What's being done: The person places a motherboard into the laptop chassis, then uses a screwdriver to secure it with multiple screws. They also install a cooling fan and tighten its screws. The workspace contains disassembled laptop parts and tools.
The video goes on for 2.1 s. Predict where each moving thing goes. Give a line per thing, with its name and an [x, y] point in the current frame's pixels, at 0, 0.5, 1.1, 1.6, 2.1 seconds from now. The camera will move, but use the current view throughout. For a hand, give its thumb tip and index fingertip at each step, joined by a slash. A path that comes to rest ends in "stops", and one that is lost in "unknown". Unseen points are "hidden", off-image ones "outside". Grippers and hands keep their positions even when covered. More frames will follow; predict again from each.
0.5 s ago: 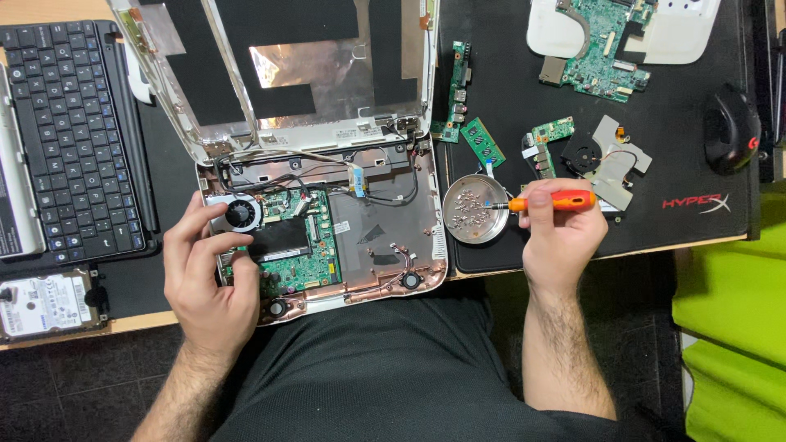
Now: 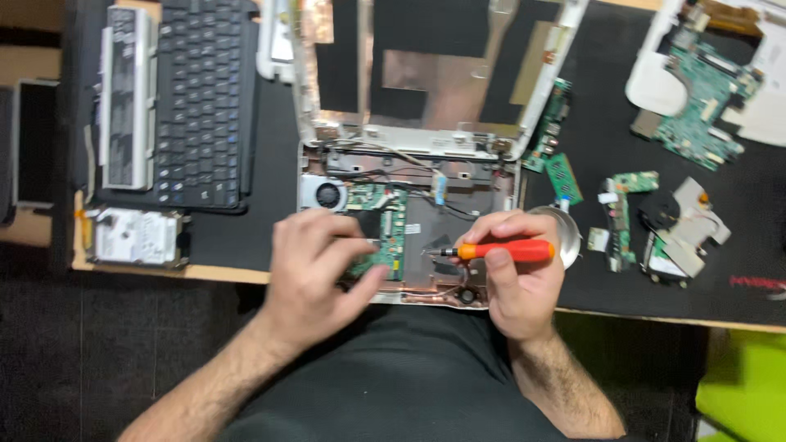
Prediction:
orange and red screwdriver: [497, 250] [455, 256] [459, 260] [455, 262] [454, 263]
left hand: [383, 262]/[374, 251] [387, 258]/[387, 256] stops
right hand: [497, 245]/[502, 234] [449, 256]/[460, 237] [453, 259]/[467, 242] [443, 261]/[458, 247] [439, 264]/[453, 249]

